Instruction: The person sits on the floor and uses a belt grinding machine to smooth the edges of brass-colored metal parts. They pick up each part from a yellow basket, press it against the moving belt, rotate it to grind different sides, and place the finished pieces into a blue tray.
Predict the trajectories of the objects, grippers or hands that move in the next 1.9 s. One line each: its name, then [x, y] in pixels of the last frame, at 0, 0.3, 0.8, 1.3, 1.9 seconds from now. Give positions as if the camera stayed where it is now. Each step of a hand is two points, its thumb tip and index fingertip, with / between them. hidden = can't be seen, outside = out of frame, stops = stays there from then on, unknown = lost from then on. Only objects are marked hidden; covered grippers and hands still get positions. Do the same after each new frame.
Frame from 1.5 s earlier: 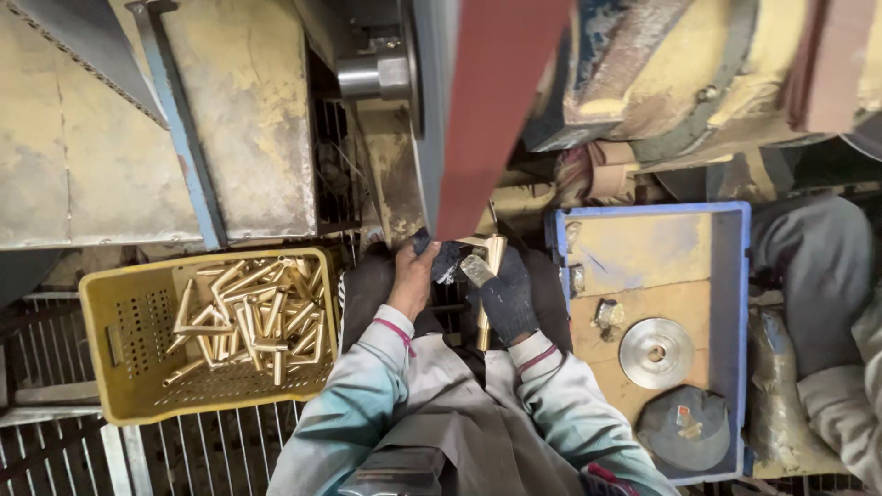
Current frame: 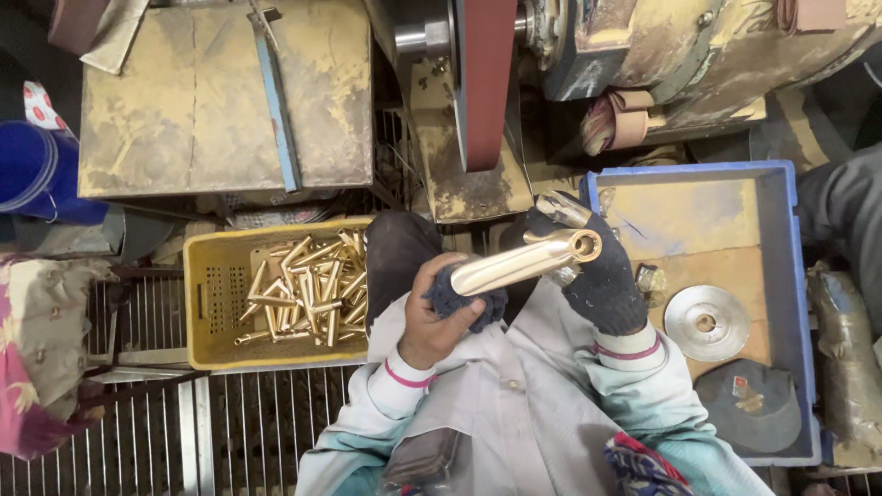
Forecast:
L-shaped brass handle: [526, 260] [534, 278] [548, 293] [511, 248] [426, 222]
dark blue rag: [462, 298] [469, 322] [483, 351] [455, 290] [441, 296]
left hand: [480, 306]/[462, 260] [489, 333]/[473, 288] [507, 368]/[503, 321] [482, 300]/[453, 264] [453, 289]/[446, 267]
right hand: [547, 261]/[559, 205] [543, 248]/[550, 207] [542, 239]/[530, 206] [491, 234]/[493, 204] [426, 245]/[427, 236]

